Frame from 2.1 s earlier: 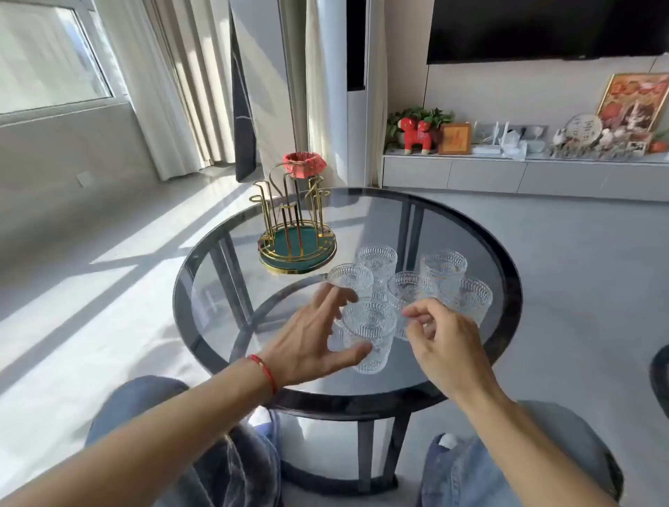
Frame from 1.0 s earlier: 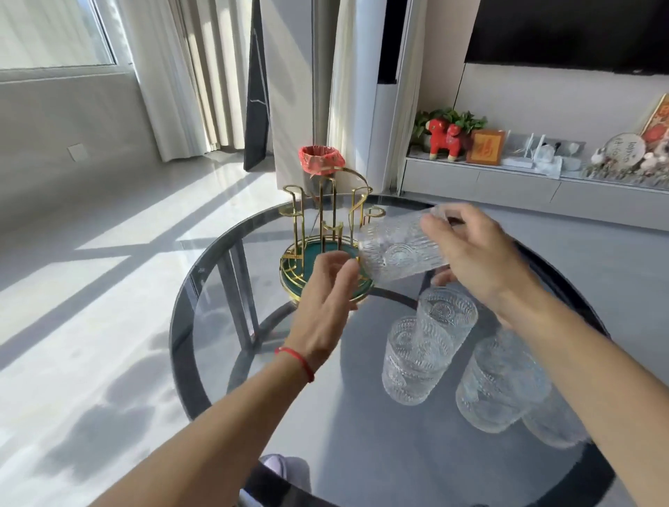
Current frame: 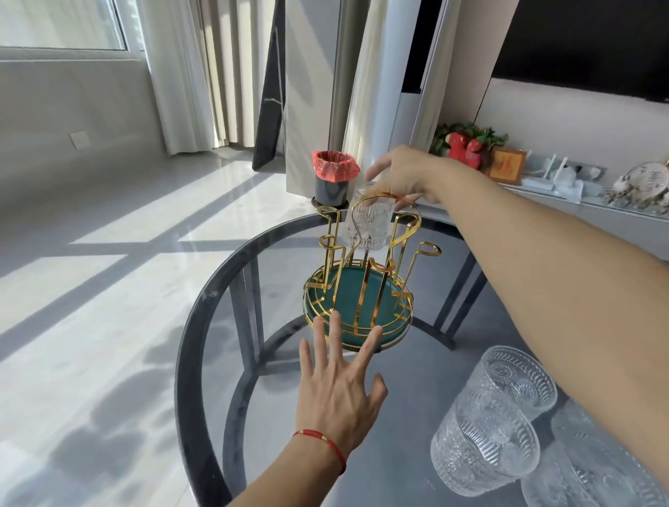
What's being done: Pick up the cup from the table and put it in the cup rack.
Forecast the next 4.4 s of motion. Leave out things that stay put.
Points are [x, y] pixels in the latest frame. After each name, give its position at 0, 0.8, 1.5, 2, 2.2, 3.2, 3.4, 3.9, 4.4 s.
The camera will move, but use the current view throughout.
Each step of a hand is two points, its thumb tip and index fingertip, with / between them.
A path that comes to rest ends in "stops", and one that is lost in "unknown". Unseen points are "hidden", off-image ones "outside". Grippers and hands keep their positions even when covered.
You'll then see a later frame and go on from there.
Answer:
clear patterned glass cup: [484, 444] [484, 444] [484, 444] [456, 416] [432, 367] [347, 162] [327, 183] [324, 223] [320, 237]
left hand: [380, 369]/[376, 319] [382, 370]/[377, 320] [514, 476]/[496, 377] [496, 427]/[447, 352] [435, 345]/[415, 332] [389, 382]/[373, 325] stops
right hand: [361, 208]/[363, 184] [395, 183]/[383, 176] [535, 384]/[512, 369] [543, 397]/[522, 378] [493, 420]/[489, 356] [342, 130]/[364, 96] [312, 161]/[332, 127] [310, 215]/[320, 180] [320, 221]/[318, 201]

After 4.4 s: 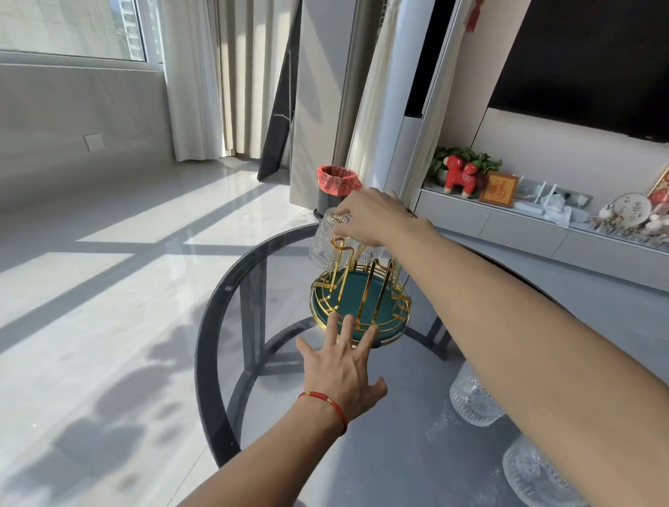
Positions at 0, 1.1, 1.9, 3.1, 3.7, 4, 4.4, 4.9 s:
clear patterned glass cup: [538, 476] [538, 476] [501, 396] [441, 217] [410, 247] stops
left hand: [386, 377]/[373, 321] outside/[541, 409] [497, 404]/[488, 385] [394, 362]/[375, 320] [390, 363]/[377, 320] [391, 372]/[376, 322] [412, 377]/[398, 344] [448, 404]/[459, 375]
right hand: [332, 226]/[331, 208] [656, 503]/outside [540, 447]/[561, 388] [443, 211]/[454, 185] [406, 253]/[396, 222] [426, 242]/[425, 215] [531, 391]/[514, 384] [602, 458]/[652, 430]

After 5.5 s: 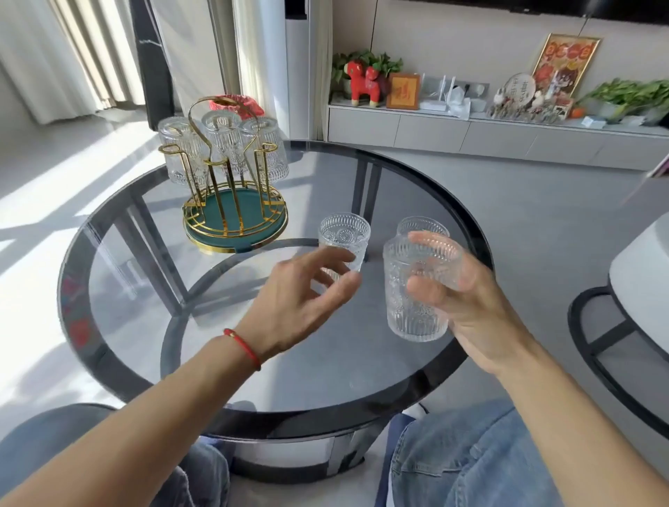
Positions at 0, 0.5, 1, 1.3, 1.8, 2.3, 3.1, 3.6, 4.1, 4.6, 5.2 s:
clear patterned glass cup: [420, 287] [314, 243] [204, 112] [171, 124] [176, 166] [181, 178] stops
clear patterned glass cup: [344, 243] [344, 243] [344, 243] [344, 243] [344, 243] [344, 243] [333, 241] [290, 235] [301, 150] [259, 151] [256, 169]
left hand: [356, 273]/[354, 260] [284, 229]/[292, 226] [232, 227]/[240, 241] [250, 247]/[246, 239] [251, 254]/[244, 242] [258, 252]/[255, 235] [330, 260]/[314, 218] [276, 219]/[273, 228] [263, 267]/[263, 227] [257, 263]/[258, 241] [256, 254]/[261, 245]
right hand: [405, 285]/[406, 239] [323, 250]/[322, 224] [194, 109]/[208, 64] [152, 109]/[168, 67] [158, 157]/[161, 120] [178, 158]/[176, 129] [314, 267]/[353, 208] [315, 224]/[308, 226] [308, 144]/[337, 129] [252, 150]/[277, 114] [249, 172]/[268, 129]

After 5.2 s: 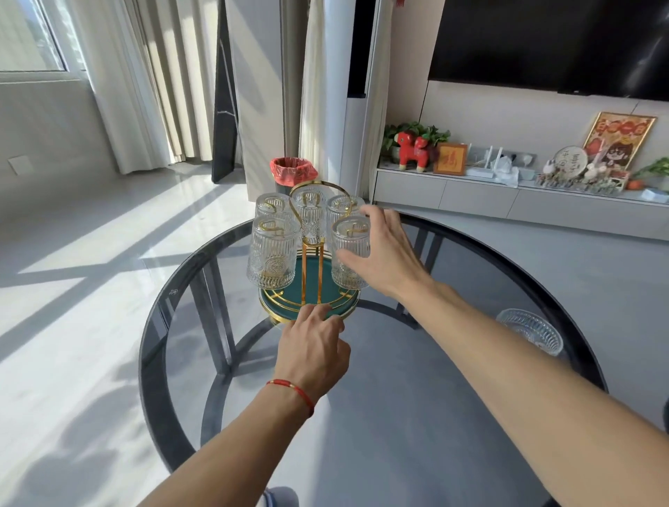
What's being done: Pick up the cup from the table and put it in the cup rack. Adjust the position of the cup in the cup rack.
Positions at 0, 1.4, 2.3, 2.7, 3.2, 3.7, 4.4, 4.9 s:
clear patterned glass cup: [528, 337] [403, 323] [327, 240] [311, 253] [310, 266] stops
left hand: [337, 334]/[340, 324] [425, 334]/[386, 297] [353, 382]/[345, 331] [357, 373]/[332, 341] [359, 343]/[332, 337] [368, 349]/[360, 305] [363, 347]/[356, 307] [363, 346]/[354, 307]
right hand: [341, 252]/[362, 210] [438, 315]/[421, 302] [311, 235]/[330, 186] [283, 244]/[298, 204] [292, 247]/[301, 220] [400, 287]/[396, 252] [353, 254]/[354, 230] [360, 257]/[360, 230]

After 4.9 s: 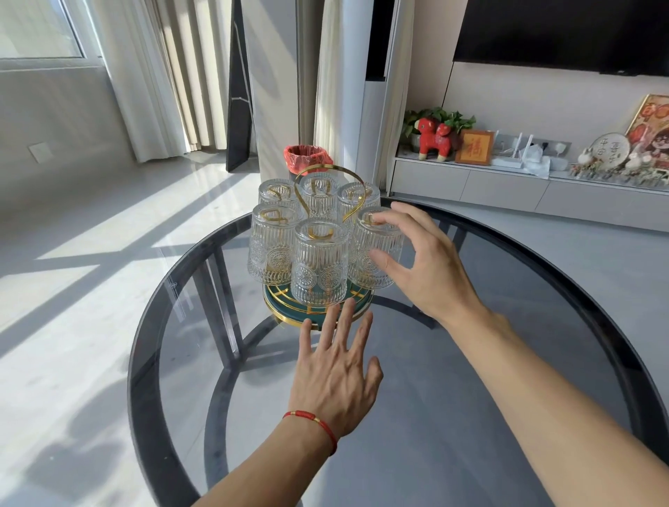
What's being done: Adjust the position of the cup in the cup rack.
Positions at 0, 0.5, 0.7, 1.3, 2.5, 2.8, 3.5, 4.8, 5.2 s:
left hand: [375, 355]/[366, 309] [374, 354]/[363, 312] [374, 354]/[363, 312] [373, 354]/[363, 313] [369, 355]/[357, 324] stops
right hand: [374, 253]/[375, 222] [384, 249]/[383, 219] [387, 251]/[386, 221] [379, 254]/[375, 215] [396, 150]/[362, 192] [386, 154]/[364, 192] [375, 157]/[359, 189] [309, 123]/[310, 181] [302, 122]/[306, 179]

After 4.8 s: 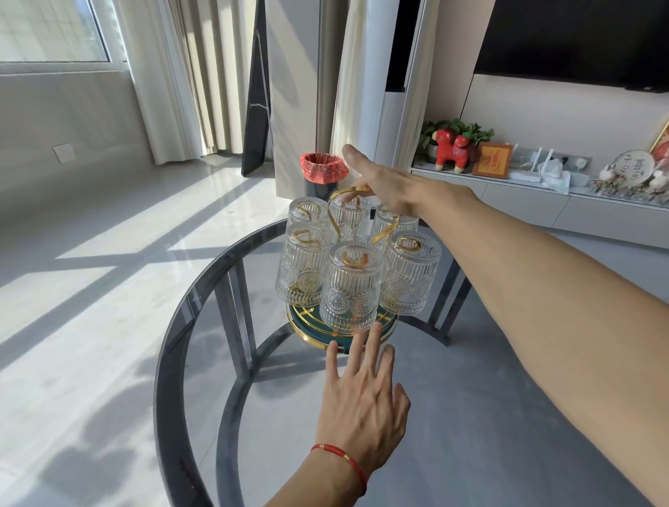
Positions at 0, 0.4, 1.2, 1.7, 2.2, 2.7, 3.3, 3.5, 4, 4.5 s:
clear patterned glass cup: [350, 215] [349, 215] [347, 214] [343, 214] [327, 220] stops
right hand: [345, 146]/[340, 201] [338, 144]/[335, 198] [344, 143]/[344, 196] [342, 151]/[346, 192] [310, 171]/[312, 204] [308, 185]/[309, 211] [300, 189]/[311, 207] [303, 191]/[322, 212] [308, 191]/[327, 202] [339, 202]/[297, 208]

